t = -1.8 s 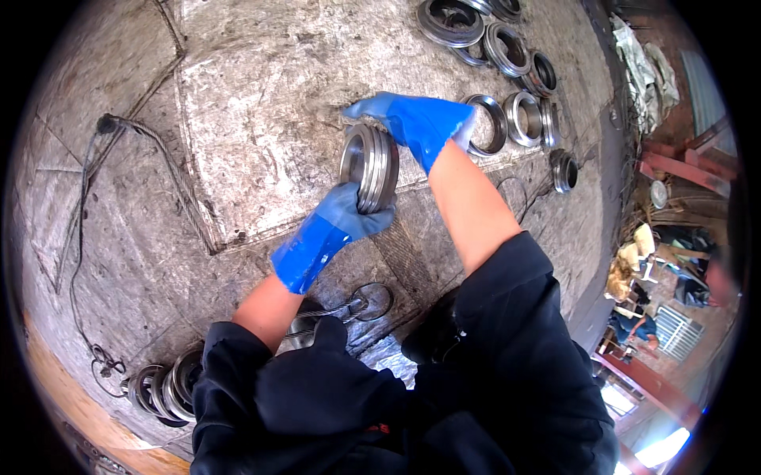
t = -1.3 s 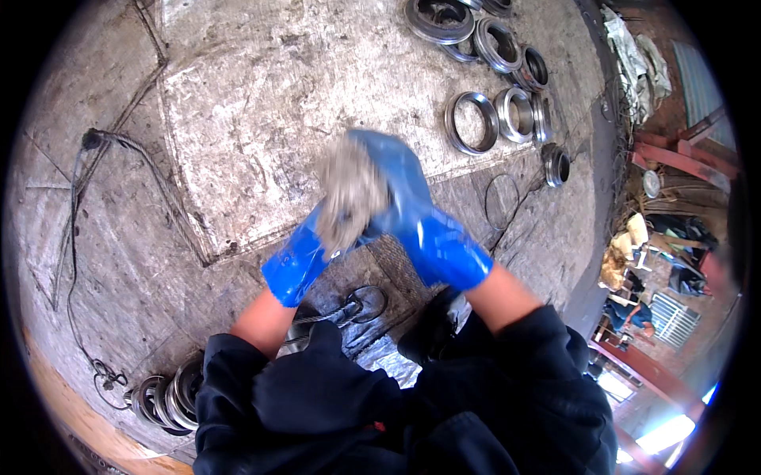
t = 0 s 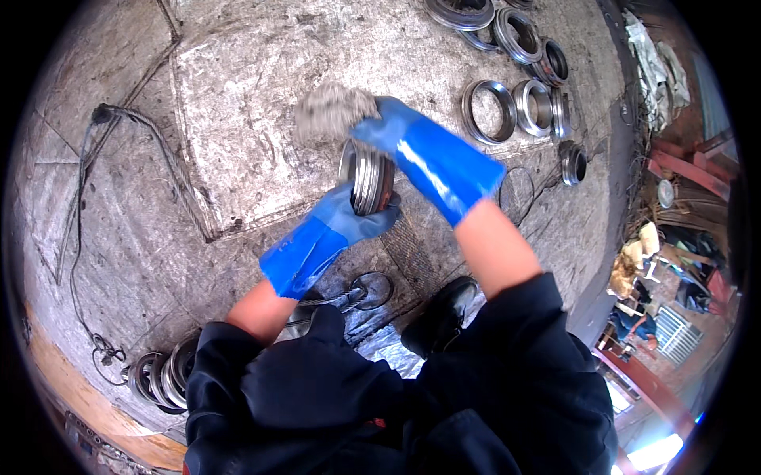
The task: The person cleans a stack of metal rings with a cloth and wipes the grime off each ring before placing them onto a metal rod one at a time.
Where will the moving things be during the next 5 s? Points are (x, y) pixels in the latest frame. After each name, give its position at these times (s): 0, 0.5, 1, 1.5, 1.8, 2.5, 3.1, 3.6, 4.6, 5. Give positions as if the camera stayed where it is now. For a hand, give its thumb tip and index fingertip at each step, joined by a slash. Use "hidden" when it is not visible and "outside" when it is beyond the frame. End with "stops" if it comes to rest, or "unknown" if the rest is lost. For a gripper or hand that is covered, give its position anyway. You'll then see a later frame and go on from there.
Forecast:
grooved steel ring with rusty edge: (367, 178) (364, 184) (360, 190) (377, 170) (361, 194) (318, 165) (331, 160) (341, 160) (361, 171) (354, 186)
dirty gray cleaning rag: (333, 113) (338, 216) (345, 129) (469, 117) (344, 158) (410, 162) (419, 174) (428, 186) stops
left hand: (373, 194)/(384, 188) (351, 189)/(360, 181) (374, 233)/(375, 212) (393, 207)/(389, 193) (373, 183)/(373, 173) (311, 159)/(316, 150) (345, 143)/(306, 113) (356, 155)/(308, 121) (178, 183)/(185, 164) (138, 138)/(142, 124)
right hand: (344, 132)/(356, 115) (346, 195)/(340, 152) (335, 134)/(338, 135) (440, 136)/(443, 110) (349, 165)/(351, 132) (414, 176)/(430, 134) (338, 165)/(331, 158) (411, 187)/(399, 170) (359, 167)/(359, 154) (344, 183)/(347, 167)

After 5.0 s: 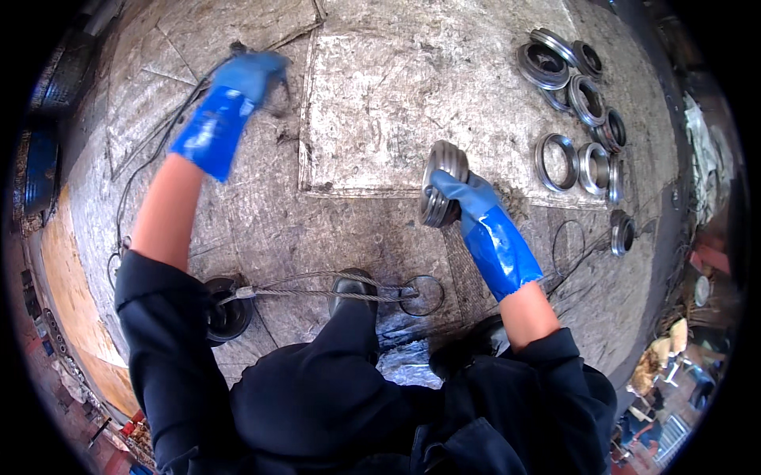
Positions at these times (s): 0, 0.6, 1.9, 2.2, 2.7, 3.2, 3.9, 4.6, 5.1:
grooved steel ring with rusty edge: (444, 183) (374, 139) (327, 112) (312, 113) (317, 116) (172, 205) hidden hidden (106, 223)
knotted steel wire sling: (238, 50) (243, 55) (241, 60) (274, 92) (320, 147) (380, 121) (320, 168) (252, 146) (252, 146)
grooved shiny steel ring: (556, 163) (556, 163) (556, 163) (556, 163) (556, 163) (556, 163) (556, 163) (570, 157) (466, 127)
left hand: (281, 77)/(287, 70) (345, 118)/(340, 106) (332, 98)/(311, 90) (305, 101)/(293, 96) (324, 115)/(294, 104) (179, 197)/(161, 192) (341, 135)/(349, 119) (373, 166)/(371, 158) (238, 206)/(231, 210)
right hand: (438, 174)/(440, 169) (370, 115)/(369, 115) (372, 143)/(375, 146) (441, 197)/(438, 186) (522, 215)/(515, 186) (593, 148)/(590, 140) (424, 204)/(420, 188) (547, 145)/(551, 142) (487, 123)/(478, 115)

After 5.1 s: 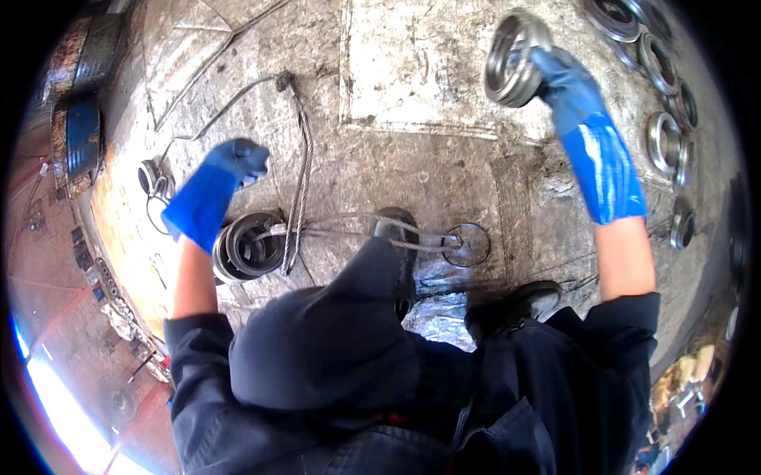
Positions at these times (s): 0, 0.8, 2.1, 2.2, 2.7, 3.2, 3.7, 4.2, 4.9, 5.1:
dirty gray cleaning rag: (554, 160) (545, 163) (455, 71) (451, 92) (470, 56) (489, 61) (529, 48) (475, 52) (464, 63) (470, 39)
grooved shiny steel ring: (517, 59) (462, 88) hidden hidden (470, 109) (483, 109) (472, 99) (474, 101) (476, 112) (472, 97)
left hand: (268, 144)/(263, 149) (482, 106)/(484, 93) (474, 93)/(483, 95) (475, 90)/(484, 90) (473, 120)/(482, 115) (485, 162)/(488, 147) (502, 123)/(506, 114) (490, 119)/(496, 121) (477, 105)/(490, 108) (492, 146)/(492, 131)
right hand: (541, 57)/(532, 49) (542, 173)/(559, 138) (455, 60)/(461, 44) (456, 78)/(465, 55) (468, 53)/(477, 49) (472, 57)/(492, 60) (538, 53)/(536, 46) (473, 41)/(490, 45) (466, 61)/(483, 45) (471, 46)/(482, 54)

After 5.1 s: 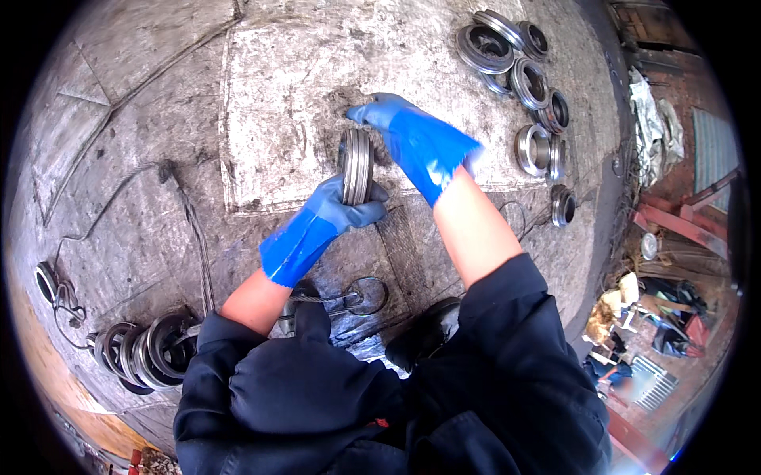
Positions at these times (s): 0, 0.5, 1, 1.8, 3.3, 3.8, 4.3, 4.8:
dirty gray cleaning rag: (351, 104) (434, 132) (341, 145) (358, 108) (340, 171) (374, 128) (466, 150) (442, 186)
grooved shiny steel ring: (356, 167) (362, 195) (361, 184) (361, 168) (357, 150) (369, 192) (368, 179) (245, 235)
left hand: (380, 212)/(377, 196) (391, 193)/(395, 182) (366, 160)/(377, 165) (371, 195)/(372, 203) (374, 172)/(381, 157) (370, 239)/(373, 229) (363, 199)/(372, 202) (252, 236)/(253, 229)
right hand: (355, 117)/(363, 120) (442, 129)/(438, 109) (353, 145)/(365, 118) (359, 115)/(367, 112) (356, 171)/(361, 141) (362, 137)/(373, 131) (464, 147)/(464, 136) (327, 248)/(323, 239)

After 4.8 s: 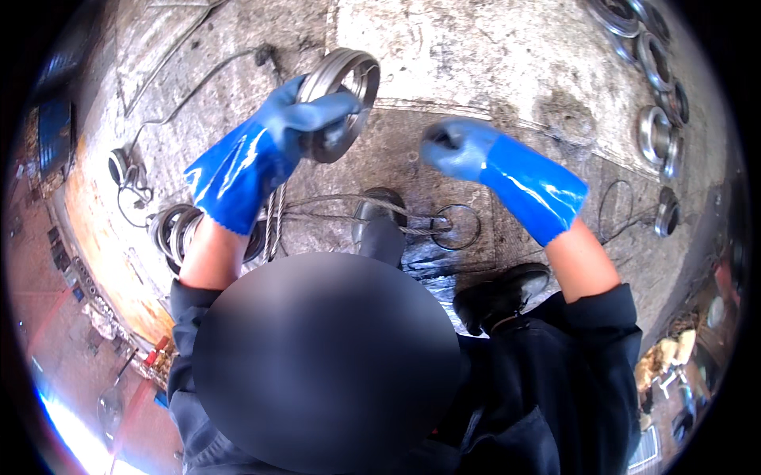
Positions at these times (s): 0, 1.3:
grooved shiny steel ring: (339, 103) (427, 115)
left hand: (346, 102)/(350, 101) (306, 163)/(299, 170)
right hand: (429, 151)/(427, 143) (458, 117)/(453, 99)

